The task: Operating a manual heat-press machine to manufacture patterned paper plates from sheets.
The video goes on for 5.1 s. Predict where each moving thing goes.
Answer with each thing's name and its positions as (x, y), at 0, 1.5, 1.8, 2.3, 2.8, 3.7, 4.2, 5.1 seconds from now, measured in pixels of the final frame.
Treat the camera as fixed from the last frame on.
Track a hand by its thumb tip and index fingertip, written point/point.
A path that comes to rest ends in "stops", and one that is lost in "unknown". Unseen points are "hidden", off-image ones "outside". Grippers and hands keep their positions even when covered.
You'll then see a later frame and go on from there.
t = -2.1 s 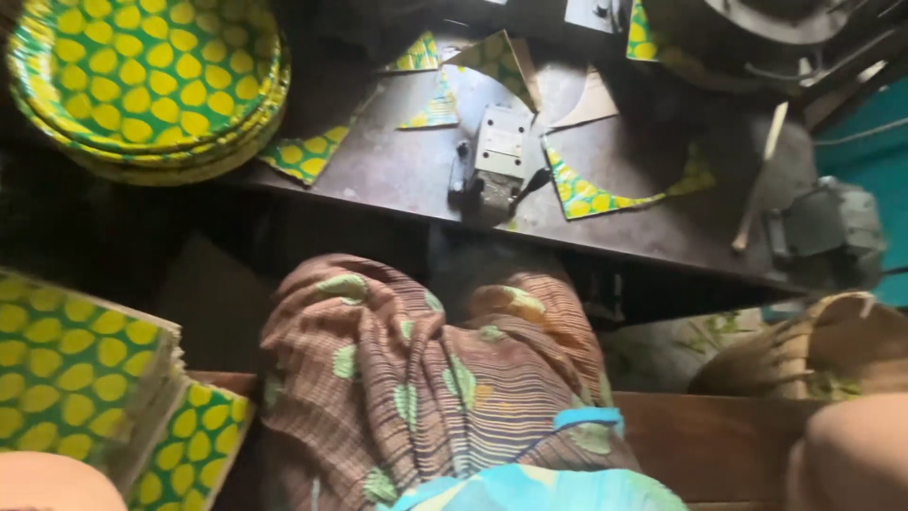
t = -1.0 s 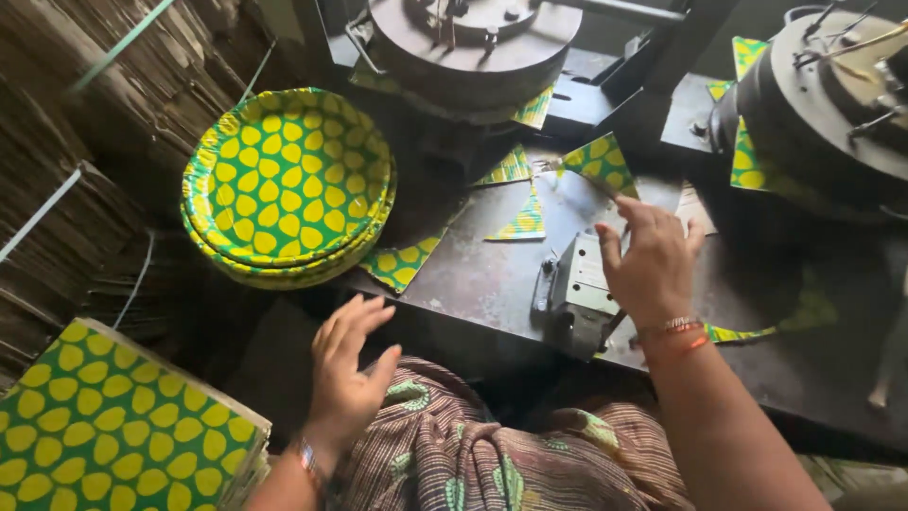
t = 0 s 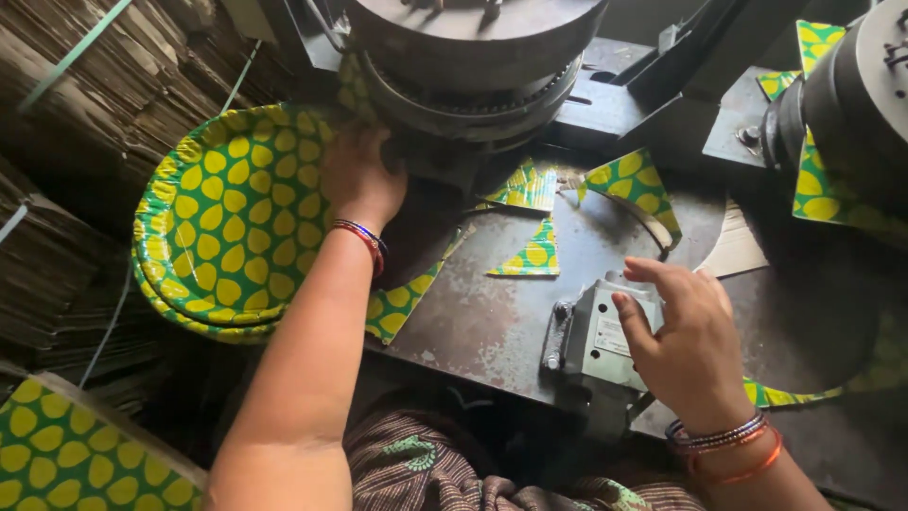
green and yellow leaf-patterned paper plate: hidden (554, 153) (326, 203) (242, 239) (228, 261) (272, 247) (280, 279) (280, 279)
square leaf-patterned paper sheet: (78, 461) (78, 461) (78, 461) (78, 461) (78, 461) (78, 461) (78, 461) outside
black-knobbed valve lever: (641, 405) hidden hidden (641, 425) (654, 412) (655, 419) (638, 409) (652, 301)
left hand: (400, 161)/(384, 132) (497, 238)/(507, 237) (310, 357)/(333, 328) (306, 328)/(297, 312) (303, 356)/(253, 309) (365, 294)/(354, 284) (267, 395)/(214, 365) outside
right hand: (620, 297)/(631, 264) (602, 329)/(615, 286) (597, 362)/(601, 328) (618, 356)/(626, 337) (631, 341)/(641, 328) (630, 354)/(637, 342) (628, 346)/(631, 333) (641, 245)/(635, 240)

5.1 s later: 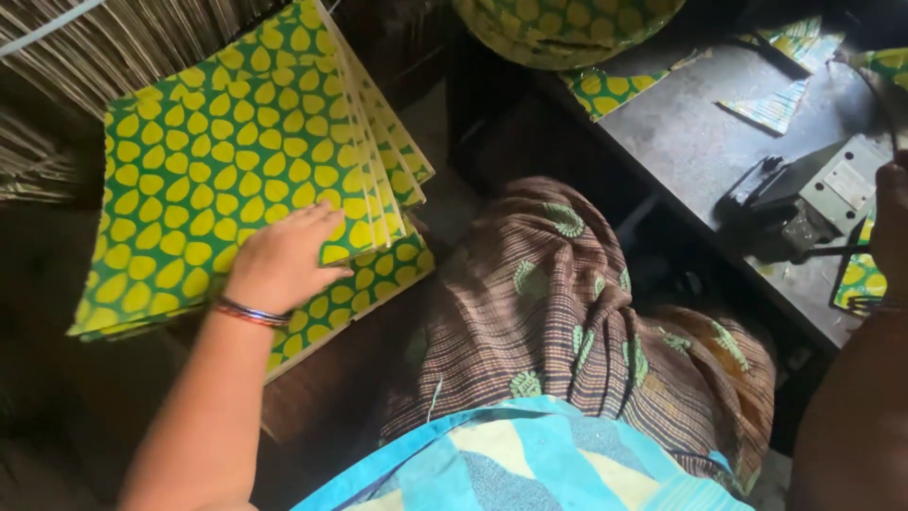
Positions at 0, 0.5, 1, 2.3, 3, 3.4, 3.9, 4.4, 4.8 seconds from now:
green and yellow leaf-patterned paper plate: (570, 14) (570, 14) (570, 14) (570, 14) (570, 14) (570, 14) (570, 14) outside outside
stack of leaf-patterned paper plates: (567, 40) (567, 40) (567, 40) (567, 40) (567, 40) (567, 40) (567, 40) (567, 40) (547, 7)
square leaf-patterned paper sheet: (220, 192) (211, 155) (258, 112) outside outside outside stops
black-knobbed valve lever: (840, 250) (843, 250) (864, 249) hidden (859, 386) (821, 346) (805, 340) (809, 321) (807, 329)
left hand: (342, 275)/(335, 215) (306, 232)/(308, 210) (163, 204)/(156, 190) (541, 319)/(561, 305) (551, 309)/(563, 297) (569, 303)/(576, 293) (563, 302)/(567, 290) (526, 38)/outside outside
right hand: (892, 183)/(881, 179) (894, 193)/(878, 205) (892, 182)/outside (898, 11)/(893, 1) (903, 52)/outside (805, 332)/(787, 308) (811, 348)/(784, 329) (804, 339)/(789, 312) (808, 348)/(793, 319)

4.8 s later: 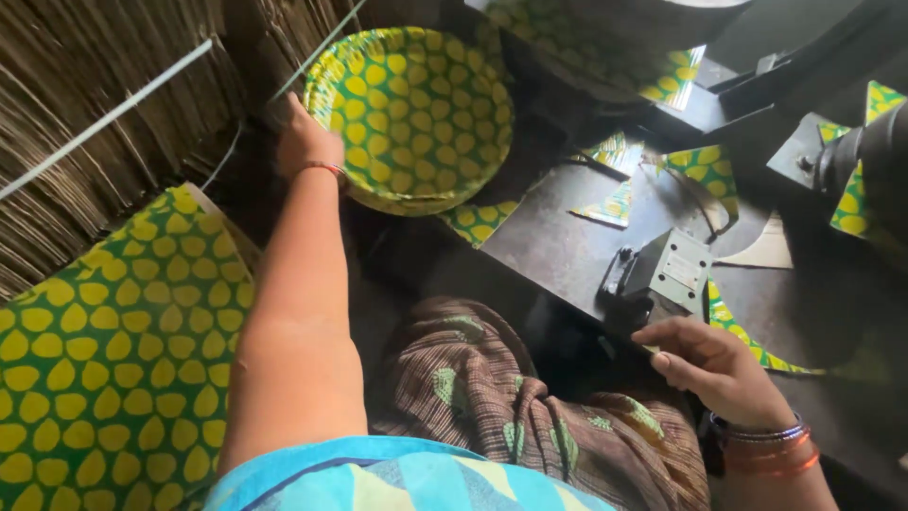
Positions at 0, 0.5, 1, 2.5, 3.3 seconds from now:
black-knobbed valve lever: (667, 342) (665, 340) (657, 332) (683, 330) (628, 355)
left hand: (337, 135)/(288, 94) (303, 100)/(290, 96) (406, 115)/(380, 70) (371, 186)/(348, 148) (382, 155)/(379, 159)
right hand: (657, 360)/(642, 339) (654, 352)/(638, 331) (651, 347)/(635, 327) (696, 243)/(706, 240) (622, 374)/(623, 349)

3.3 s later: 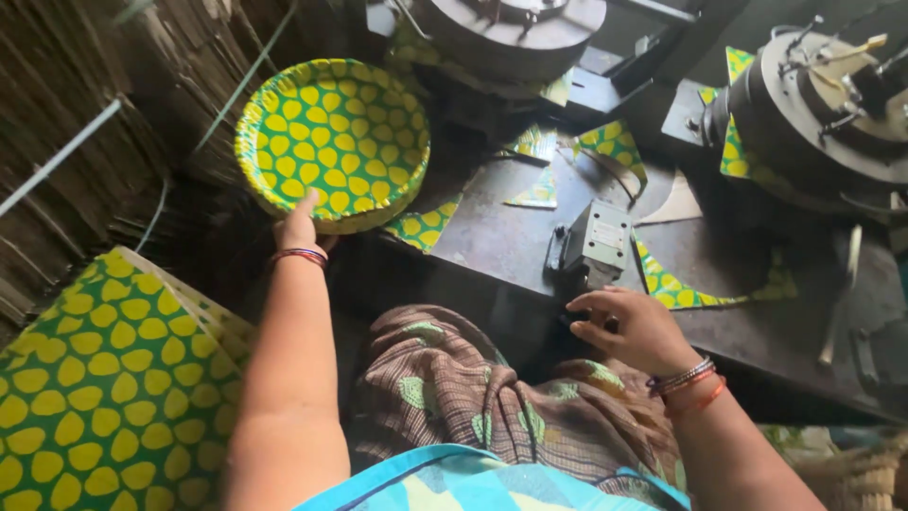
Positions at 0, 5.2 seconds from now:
black-knobbed valve lever: (582, 317) (642, 317)
right hand: (576, 333)/(572, 311) outside

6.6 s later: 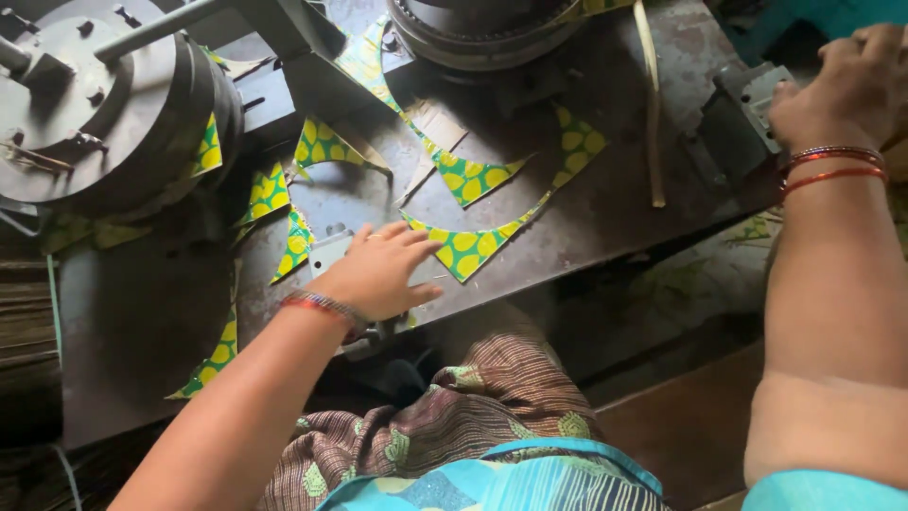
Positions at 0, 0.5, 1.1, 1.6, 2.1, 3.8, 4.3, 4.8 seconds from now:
green and yellow leaf-patterned paper plate: hidden hidden hidden hidden hidden (474, 115) (433, 212) (292, 344)
long curved patterned paper offcut: (465, 176) (465, 176) (465, 176) (465, 176) (395, 204) (358, 211) hidden hidden
arched patterned paper offcut: (324, 145) (324, 145) (324, 145) (290, 149) (230, 214) (230, 214) hidden hidden
tapered patterned paper offcut: (210, 366) (210, 366) (210, 366) (205, 354) (223, 310) stops
plain beige paper offcut: (438, 131) (438, 131) (438, 131) (438, 131) (400, 240) (376, 235) hidden hidden
left hand: (437, 297)/(434, 243) (232, 426)/(216, 382) (218, 485)/(199, 456) (229, 353)/(204, 331) (279, 264)/(257, 238) unknown
right hand: (794, 95)/(823, 74) (796, 98)/(829, 74) (693, 142)/(710, 114) (355, 188)/(363, 161) (411, 286)/(385, 228) (457, 237)/(439, 216) (479, 253)/(483, 235) (317, 371)/(290, 368)

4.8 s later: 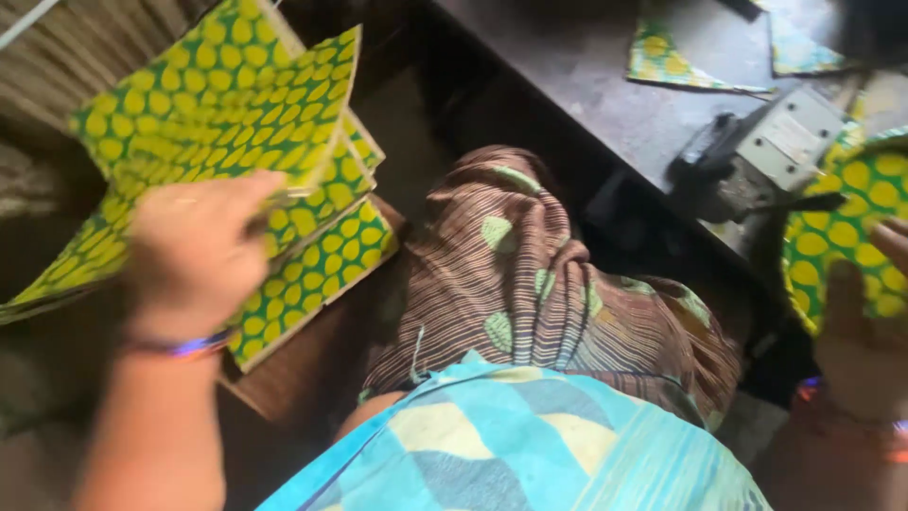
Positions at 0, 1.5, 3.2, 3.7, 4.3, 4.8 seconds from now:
green and yellow leaf-patterned paper plate: (872, 234) hidden (830, 303) stops
square leaf-patterned paper sheet: (213, 163) outside outside outside stops
square leaf-patterned paper sheet: (210, 177) (843, 266) (812, 184) stops
left hand: (254, 214)/(273, 181) (683, 142)/(700, 144) unknown
right hand: (832, 268)/(863, 251) outside outside outside outside outside

